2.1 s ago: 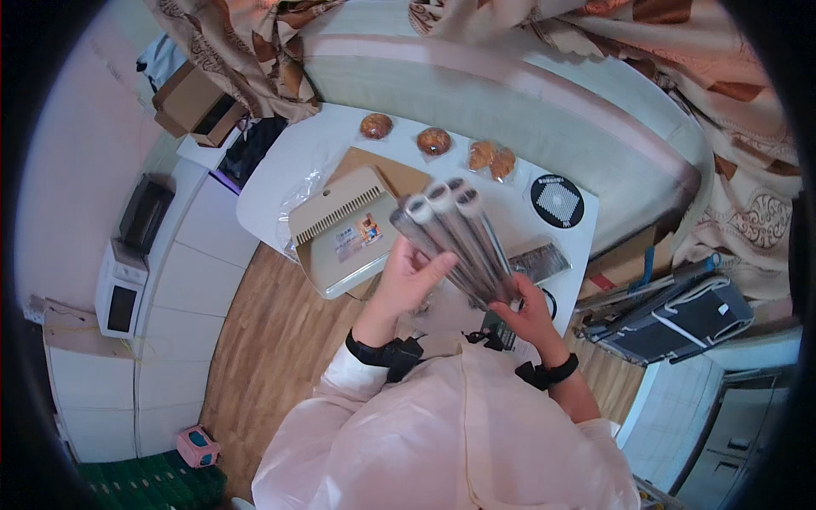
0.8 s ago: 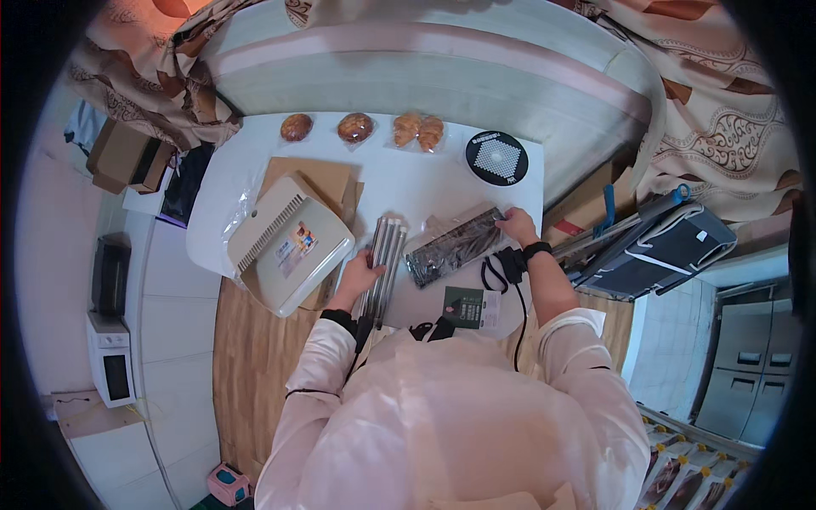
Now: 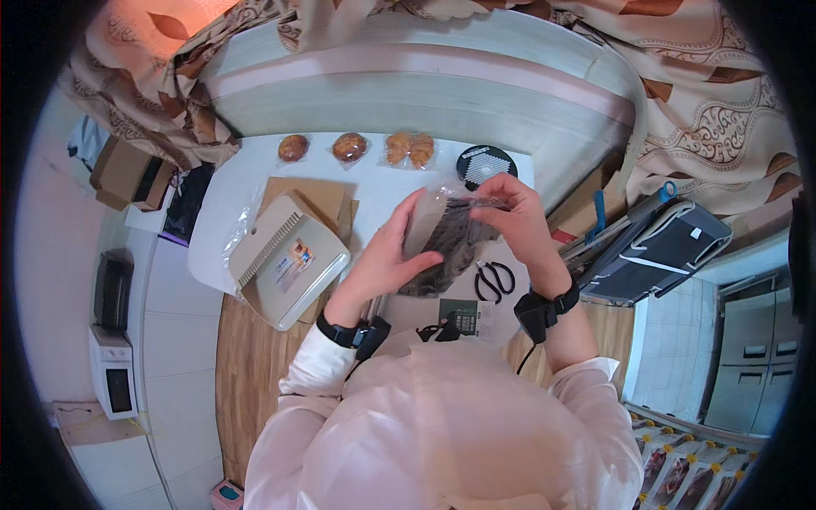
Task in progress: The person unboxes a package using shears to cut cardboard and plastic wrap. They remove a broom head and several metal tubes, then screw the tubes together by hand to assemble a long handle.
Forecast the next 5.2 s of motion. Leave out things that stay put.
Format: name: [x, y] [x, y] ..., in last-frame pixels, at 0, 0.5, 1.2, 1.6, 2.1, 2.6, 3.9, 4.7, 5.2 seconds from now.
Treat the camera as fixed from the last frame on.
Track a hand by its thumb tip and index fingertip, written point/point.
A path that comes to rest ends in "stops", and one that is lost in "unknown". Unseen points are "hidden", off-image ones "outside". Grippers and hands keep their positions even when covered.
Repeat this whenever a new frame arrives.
broom head with black bristles: [444, 242] [391, 265] [372, 256] [377, 257] [380, 257] [367, 230] [367, 221] [378, 229] [455, 224]
clear plastic broom head bag: [444, 236] [388, 259] [372, 251] [375, 252] [382, 254] [360, 227] [358, 222] [378, 229] [450, 223]
left hand: [436, 249]/[424, 194] [383, 251]/[371, 226] [369, 251]/[350, 232] [371, 249]/[354, 231] [372, 230]/[364, 212] [299, 195]/[320, 175] [300, 212]/[297, 197] [304, 203]/[325, 187] [410, 201]/[410, 179]
right hand: [473, 211]/[480, 197] [401, 225]/[402, 190] [403, 232]/[407, 206] [397, 217]/[399, 214] [413, 251]/[411, 250] [485, 216]/[476, 207] [415, 267]/[419, 246] [513, 200]/[496, 206] [483, 243]/[492, 207]

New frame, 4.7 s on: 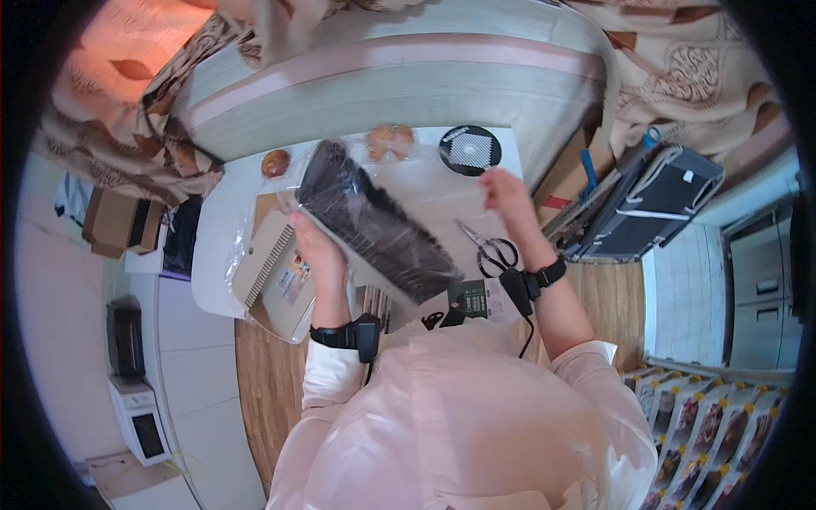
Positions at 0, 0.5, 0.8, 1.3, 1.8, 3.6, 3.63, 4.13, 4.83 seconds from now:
bundle of metal tubes: [375, 303] [375, 303] [375, 303] [375, 303] [375, 303] [375, 303] [375, 303] [375, 303] [373, 276]
broom head with black bristles: [370, 227] [426, 216] [428, 218] [498, 205] [536, 184] [402, 237] [413, 235] [452, 255] [446, 264]
clear plastic broom head bag: [370, 227] [436, 208] [435, 212] [446, 209] [478, 213] [412, 282] stops
left hand: [293, 216]/[311, 197] [394, 192]/[391, 172] [397, 188]/[405, 172] [393, 180]/[408, 189] [400, 189]/[368, 176] [339, 254]/[352, 251] [354, 250]/[367, 249] [417, 250]/[412, 253] [383, 302]/[367, 292]
right hand: [496, 173]/[481, 182] [475, 221]/[477, 184] [473, 206]/[471, 182] [536, 197]/[536, 183] [575, 197]/[570, 186] [504, 237]/[498, 219] [509, 238]/[505, 220] [545, 287]/[543, 271] [513, 258]/[506, 248]

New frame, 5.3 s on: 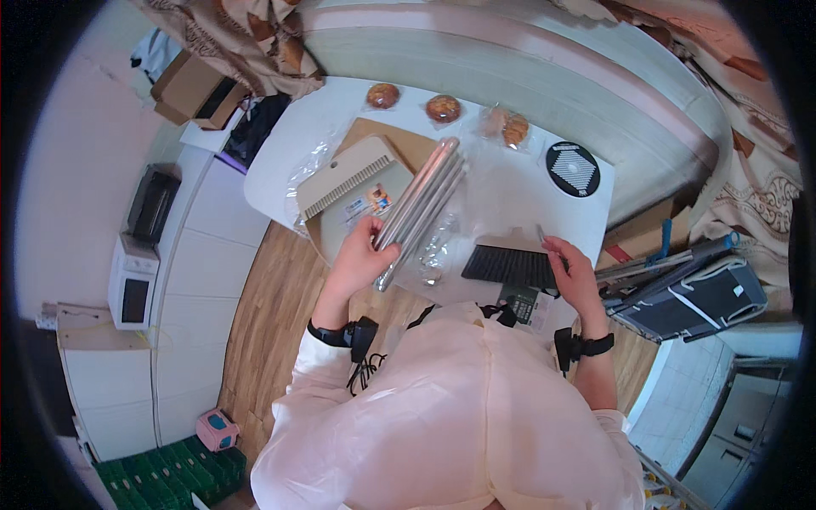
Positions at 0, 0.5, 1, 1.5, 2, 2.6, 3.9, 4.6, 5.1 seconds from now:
bundle of metal tubes: [416, 210] [401, 186] [478, 211] [415, 253] [361, 199] [360, 187] [367, 163] [363, 174] [383, 175]
black-handled shears: [546, 249] [546, 249] [546, 249] [546, 249] [546, 249] [546, 249] [578, 306] [529, 300] [534, 297]
clear plastic tube sleeve: [425, 198] [415, 168] [477, 182] [529, 139] [553, 167] stops
left hand: [395, 246]/[383, 231] [385, 211]/[388, 197] [435, 235]/[448, 217] [398, 275]/[401, 260] [394, 263]/[385, 215] [380, 214]/[376, 191] [358, 169]/[369, 155] [357, 188]/[360, 166] [369, 186]/[380, 166]
right hand: [555, 255]/[550, 240] [549, 258]/[548, 236] [482, 221]/[531, 175] [580, 159]/[582, 154] [545, 212]/[550, 195] [573, 273]/[581, 269] [565, 318]/[573, 304] [519, 316]/[529, 306] [520, 314]/[530, 304]

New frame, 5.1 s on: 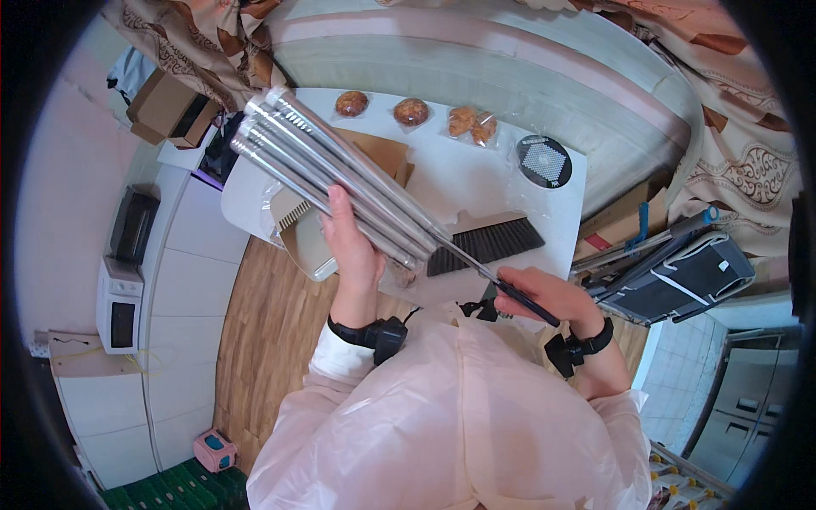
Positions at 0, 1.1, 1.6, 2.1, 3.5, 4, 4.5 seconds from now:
bundle of metal tubes: [339, 176] [397, 184] [411, 189] [429, 192] [412, 210] [440, 189] [461, 162]
black-handled shears: [502, 286] [491, 267] [479, 233] [498, 237] [564, 240] stops
left hand: [335, 191]/[345, 172] [391, 193]/[390, 178] [416, 199]/[407, 182] [429, 198]/[425, 185] [414, 228]/[411, 209] [452, 224]/[446, 188] [469, 209]/[453, 194]
right hand: [496, 306]/[506, 295] [480, 285]/[499, 286] [470, 248]/[483, 262] [492, 238]/[496, 265] [513, 229]/[518, 212] [460, 225]/[462, 213] [471, 212]/[487, 192]

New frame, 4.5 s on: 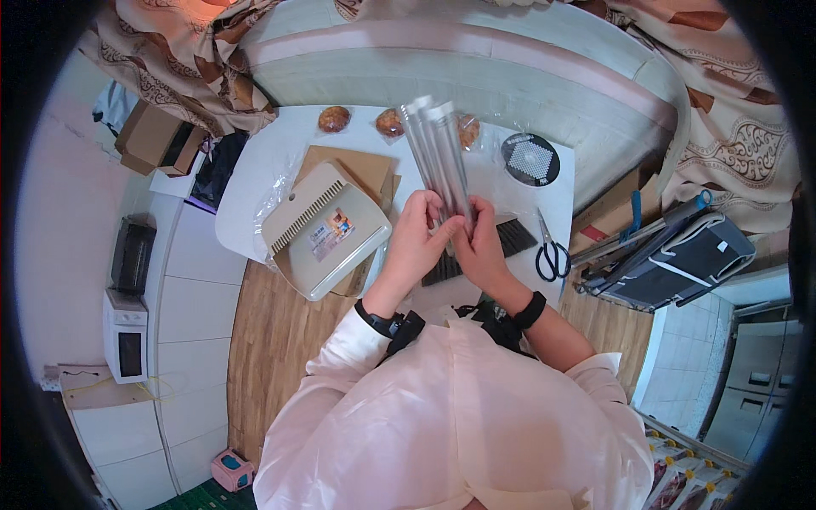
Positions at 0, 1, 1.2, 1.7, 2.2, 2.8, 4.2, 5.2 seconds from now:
bundle of metal tubes: [441, 172] [451, 229] [451, 232] [457, 248] [463, 256] [455, 252] [446, 191] [444, 187]
left hand: [453, 220]/[435, 205] [400, 180]/[402, 156] [400, 184]/[407, 161] [428, 210]/[415, 181] [439, 221]/[435, 187] [430, 204]/[444, 199] [443, 188]/[444, 168] [443, 182]/[447, 167]
right hand: [455, 222]/[470, 200] [468, 260]/[477, 235] [473, 266]/[476, 243] [470, 257]/[472, 230] [457, 213]/[440, 188] [461, 201]/[455, 188] [458, 160]/[461, 158] [443, 165]/[453, 157]

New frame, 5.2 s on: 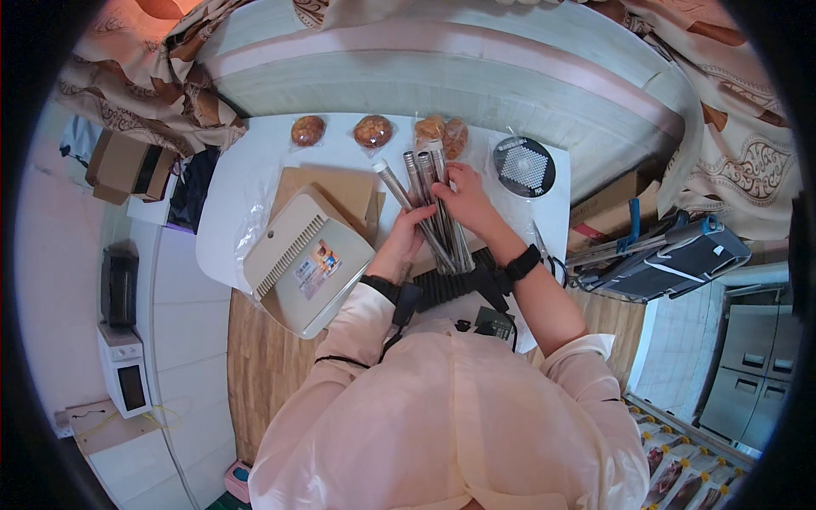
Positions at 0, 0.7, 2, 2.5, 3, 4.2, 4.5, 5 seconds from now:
bundle of metal tubes: [433, 210] [409, 204] [409, 207] [409, 207] [409, 207] [409, 207] [409, 207] [424, 198]
metal tube with white cap: hidden [524, 165] [537, 240] [615, 254] [615, 272] hidden hidden hidden
metal tube: hidden [512, 153] [470, 229] [427, 280] [397, 295] [358, 300] [339, 321] [356, 294]
left hand: [432, 208]/[435, 188] [413, 188]/[411, 171] [445, 260]/[451, 232] [412, 294]/[420, 271] [402, 301]/[411, 280] [363, 318]/[360, 311] [352, 331]/[350, 326] [368, 310]/[364, 305]
right hand: [431, 189]/[441, 177] [557, 136]/[548, 128] [546, 226]/[537, 200] [698, 261]/[690, 247] [694, 275]/[686, 256] [423, 191]/[431, 193] [413, 201]/[426, 197] [425, 185]/[434, 196]

